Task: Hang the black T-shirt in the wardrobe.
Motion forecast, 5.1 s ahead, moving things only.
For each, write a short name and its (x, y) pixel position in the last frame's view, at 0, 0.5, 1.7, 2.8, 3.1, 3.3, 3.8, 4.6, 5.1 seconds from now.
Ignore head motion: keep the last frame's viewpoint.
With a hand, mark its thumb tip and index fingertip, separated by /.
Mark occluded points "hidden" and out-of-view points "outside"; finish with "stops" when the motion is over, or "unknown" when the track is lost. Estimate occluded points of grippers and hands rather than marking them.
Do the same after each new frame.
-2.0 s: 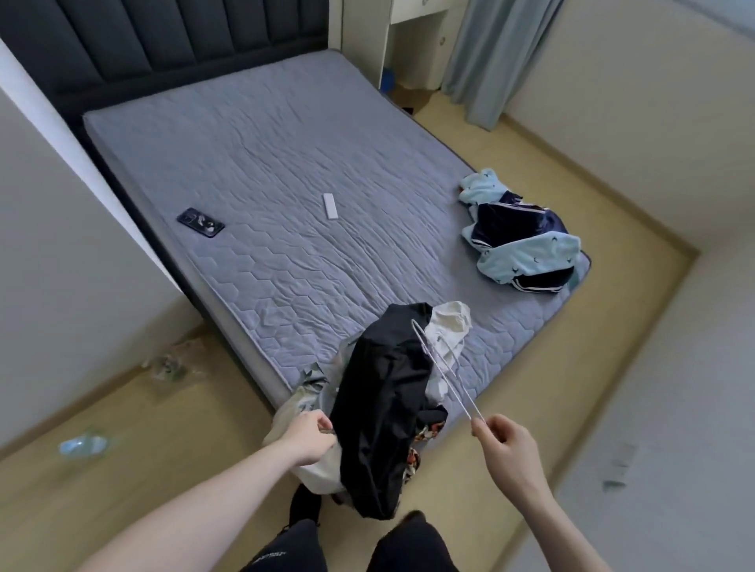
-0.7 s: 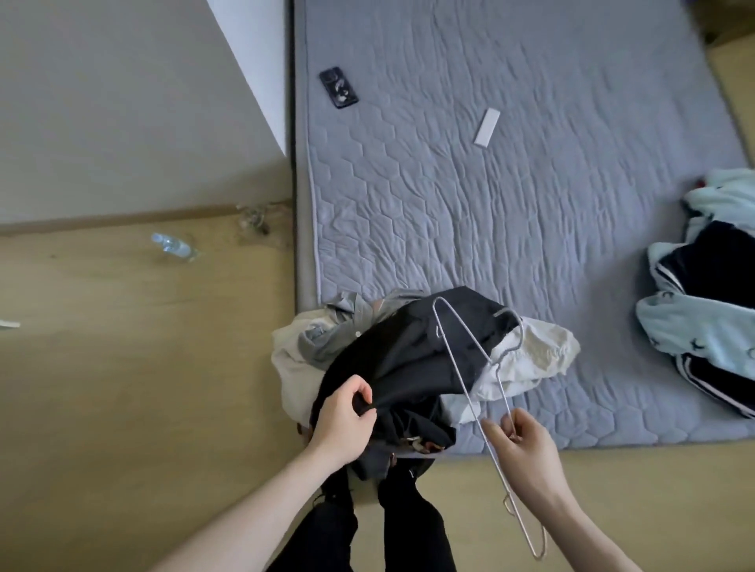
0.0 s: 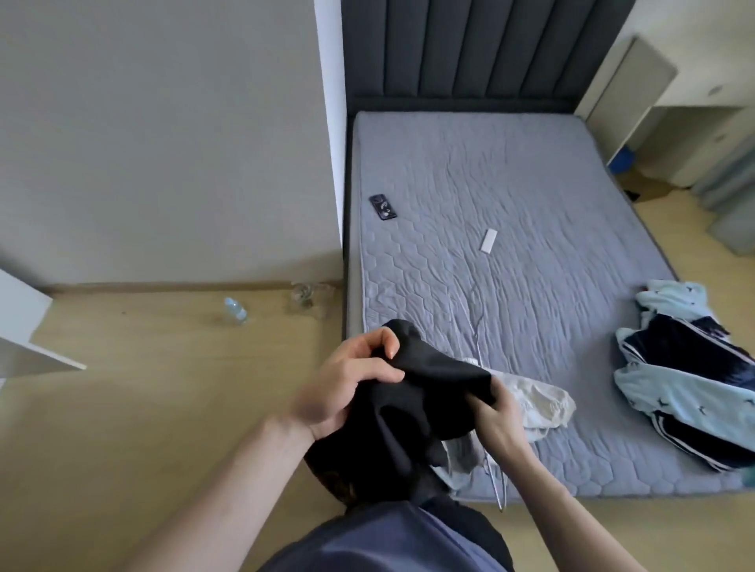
black T-shirt with colorful print: (401, 419) (391, 438) (310, 463) (330, 457) (302, 471) (279, 472) (294, 487) (285, 503) (299, 485)
white wire hanger: (485, 375) (451, 344) (386, 397) (433, 354) (395, 357) (380, 367) (346, 406) (355, 387) (385, 387)
left hand: (398, 373)/(386, 359) (366, 433)/(379, 451) (391, 494)/(380, 481) (245, 395)/(259, 350) (224, 385)/(245, 331) (213, 386)/(233, 333) (255, 380)/(277, 320) (302, 365)/(316, 277) (323, 331)/(324, 325)
right hand: (470, 400)/(465, 388) (436, 382)/(452, 389) (377, 427)/(399, 407) (448, 378)/(477, 388) (442, 367)/(441, 395) (443, 370)/(439, 400) (400, 393)/(410, 429) (395, 393)/(420, 432) (410, 385)/(425, 438)

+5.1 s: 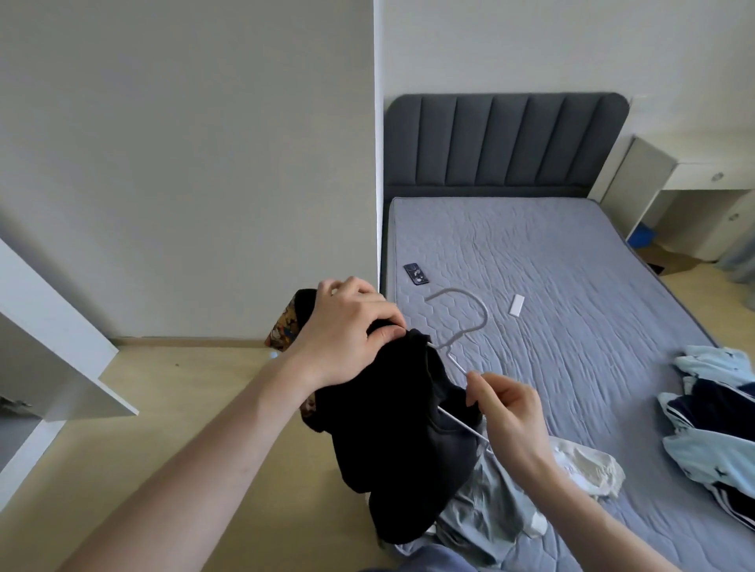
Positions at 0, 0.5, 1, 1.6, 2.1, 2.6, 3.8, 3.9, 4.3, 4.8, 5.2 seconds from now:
black T-shirt with colorful print: (392, 430) (384, 426) (367, 409) (398, 400) (394, 402) (393, 386) (409, 382) (387, 380) (231, 400) outside outside
white wire hanger: (448, 372) (445, 342) (421, 304) (393, 302) (398, 302) (396, 298) (355, 299) (328, 301) (182, 272) outside outside
left hand: (403, 328)/(403, 326) (388, 310)/(392, 317) (363, 281)/(366, 285) (338, 294)/(343, 303) (355, 313)/(347, 320) (358, 310)/(357, 319) (316, 318)/(326, 340) (290, 326)/(300, 347) (147, 342)/(160, 352) outside outside
right hand: (467, 370)/(480, 414) (462, 426)/(460, 424) (438, 409)/(449, 412) (500, 373)/(506, 373) (512, 336)/(506, 333) (420, 347)/(401, 336) (424, 283)/(413, 279) (404, 281)/(393, 281) (207, 303)/(188, 307) outside/(25, 346) outside

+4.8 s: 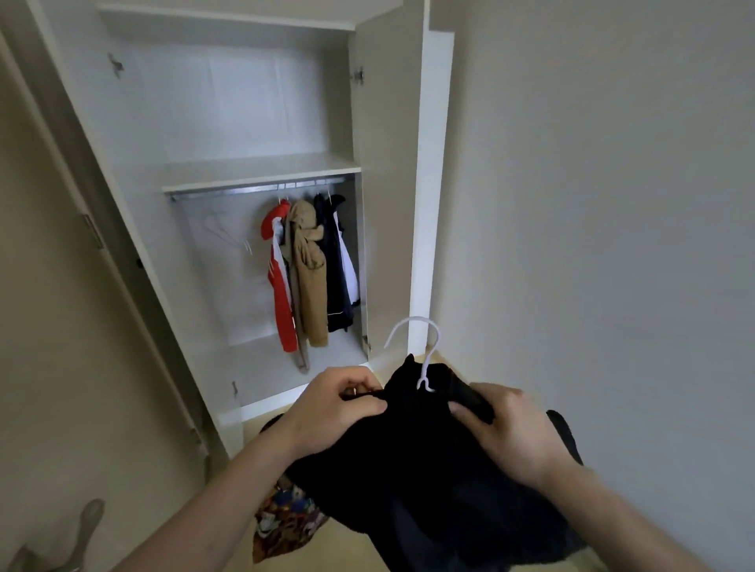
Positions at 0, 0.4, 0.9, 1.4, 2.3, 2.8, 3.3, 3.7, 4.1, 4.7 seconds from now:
black T-shirt with colorful print: (419, 484) (385, 437) (349, 374) (313, 350) (259, 331) (276, 331) (286, 311) (288, 298) stops
white wire hanger: (425, 380) (387, 309) (343, 248) (303, 216) (258, 220) (266, 222) (268, 205) hidden hidden hidden
left hand: (388, 397)/(383, 404) (357, 319)/(360, 319) (340, 292)/(333, 289) (307, 258)/(304, 268) (258, 253)/(257, 256) (269, 246)/(268, 254) (273, 230)/(275, 233) (270, 216)/(269, 218) (270, 217)/(266, 219) (263, 230)/(263, 230)
right hand: (451, 403)/(470, 417) (389, 336)/(398, 356) (346, 274)/(340, 277) (300, 241)/(297, 241) (258, 239)/(255, 240) (286, 233)/(269, 222) (292, 230)/(289, 231) (299, 228)/(300, 228) (297, 229)/(292, 230) (289, 228)/(281, 229)

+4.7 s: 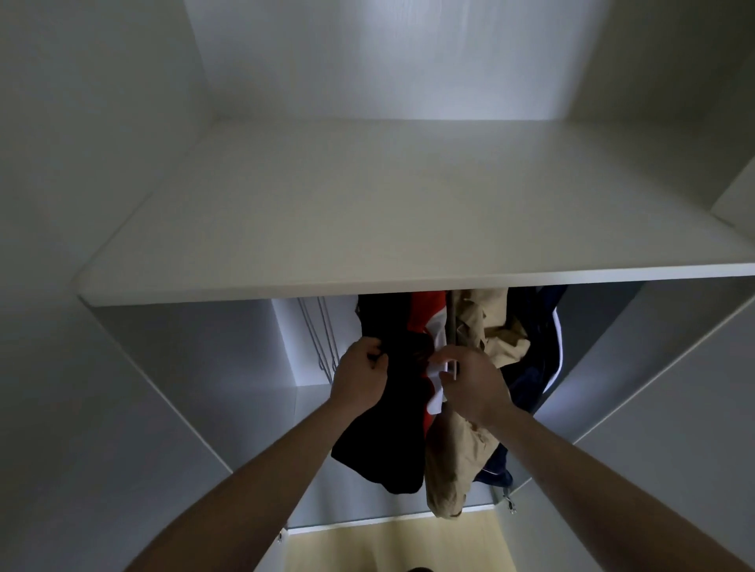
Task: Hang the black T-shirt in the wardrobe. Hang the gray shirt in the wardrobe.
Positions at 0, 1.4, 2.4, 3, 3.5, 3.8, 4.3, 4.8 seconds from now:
black T-shirt with colorful print: (389, 407) (373, 415) (373, 415) hidden hidden hidden hidden hidden
white wire hanger: (329, 336) (350, 352) hidden hidden hidden hidden hidden hidden
left hand: (383, 352)/(383, 343) (295, 367)/(285, 357) outside unknown
right hand: (451, 372)/(430, 368) (360, 385)/(356, 399) unknown

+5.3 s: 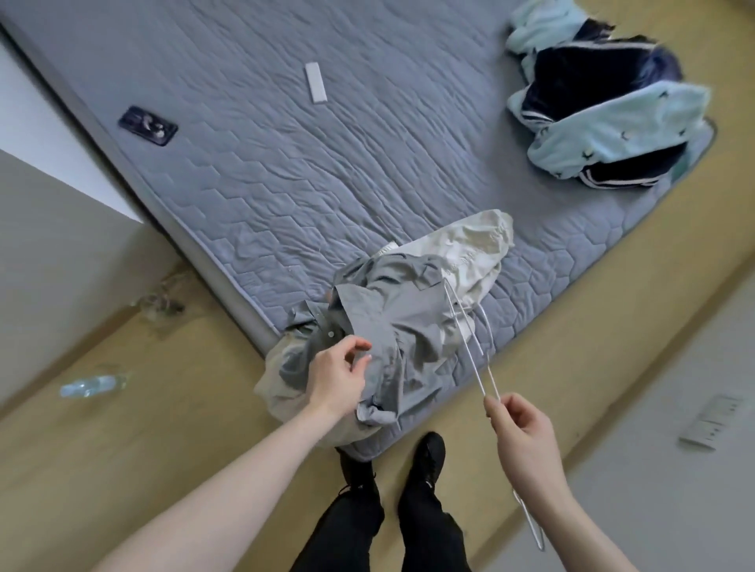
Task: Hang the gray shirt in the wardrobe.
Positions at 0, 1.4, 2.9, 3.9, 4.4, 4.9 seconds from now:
gray collared shirt: (380, 336) (445, 333) (404, 371) (363, 340) (356, 395) (255, 463)
white wire hanger: (486, 372) hidden outside outside hidden hidden
left hand: (368, 356)/(369, 350) (382, 378)/(385, 398) (429, 393)/(321, 411) unknown
right hand: (487, 397)/(502, 429) outside (649, 97)/outside outside unknown

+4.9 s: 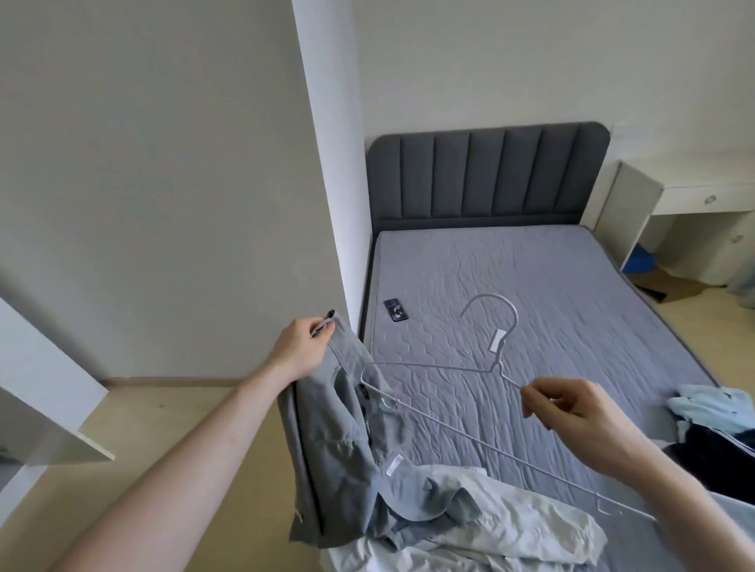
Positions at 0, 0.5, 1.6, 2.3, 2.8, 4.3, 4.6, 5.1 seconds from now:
gray collared shirt: (352, 454) (371, 418) (368, 371) (331, 388) (385, 388) (200, 417) (55, 457) outside
white wire hanger: (484, 401) (440, 390) (474, 346) (460, 291) (391, 315) (208, 309) (21, 348) outside
left hand: (329, 325)/(315, 342) (382, 293)/(370, 321) (387, 279)/(385, 293) (353, 230)/(356, 249) (308, 277)/(299, 291) (135, 333)/(147, 345) outside outside
right hand: (521, 388)/(529, 416) (466, 384)/(480, 416) (546, 343)/(524, 347) (387, 403)/(397, 391) (510, 305)/(503, 315) (309, 319)/(310, 294) (168, 347)/(171, 368) outside

